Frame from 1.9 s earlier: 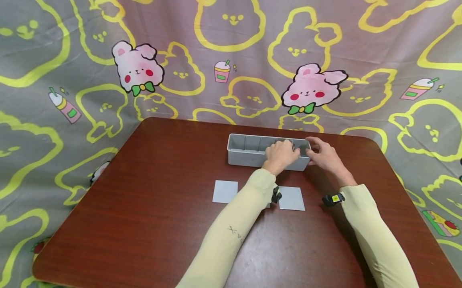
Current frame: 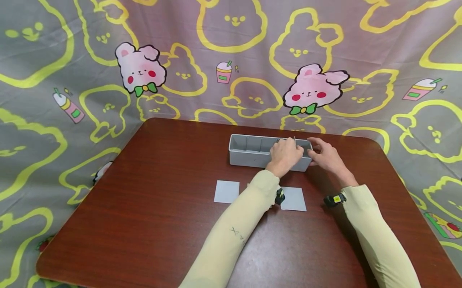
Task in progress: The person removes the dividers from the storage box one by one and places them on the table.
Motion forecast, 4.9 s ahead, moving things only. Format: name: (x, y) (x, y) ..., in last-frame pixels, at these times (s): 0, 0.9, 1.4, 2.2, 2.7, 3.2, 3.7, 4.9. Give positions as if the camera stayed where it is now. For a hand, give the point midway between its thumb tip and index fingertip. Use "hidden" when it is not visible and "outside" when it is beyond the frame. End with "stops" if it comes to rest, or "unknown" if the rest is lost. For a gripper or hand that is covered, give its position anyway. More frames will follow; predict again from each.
gray square plastic divider: (295, 143) (298, 137) (298, 133) (294, 135) (291, 133) (288, 137) (279, 141) (257, 151)
left hand: (296, 152) (299, 143) (295, 138) (286, 129) (283, 122) (281, 126) (273, 130) (253, 139)

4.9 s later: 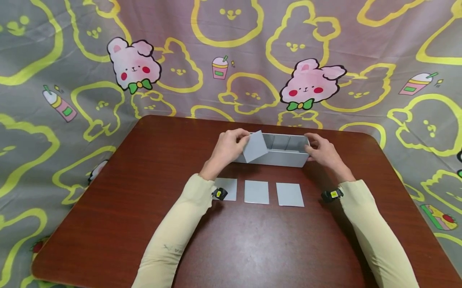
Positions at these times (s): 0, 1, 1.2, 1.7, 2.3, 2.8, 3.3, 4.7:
gray square plastic divider: (255, 147) (243, 155) (240, 157) (230, 160) (222, 162) (214, 164) (206, 169) (195, 180)
left hand: (250, 135) (240, 143) (237, 145) (229, 149) (221, 151) (214, 152) (206, 158) (196, 172)

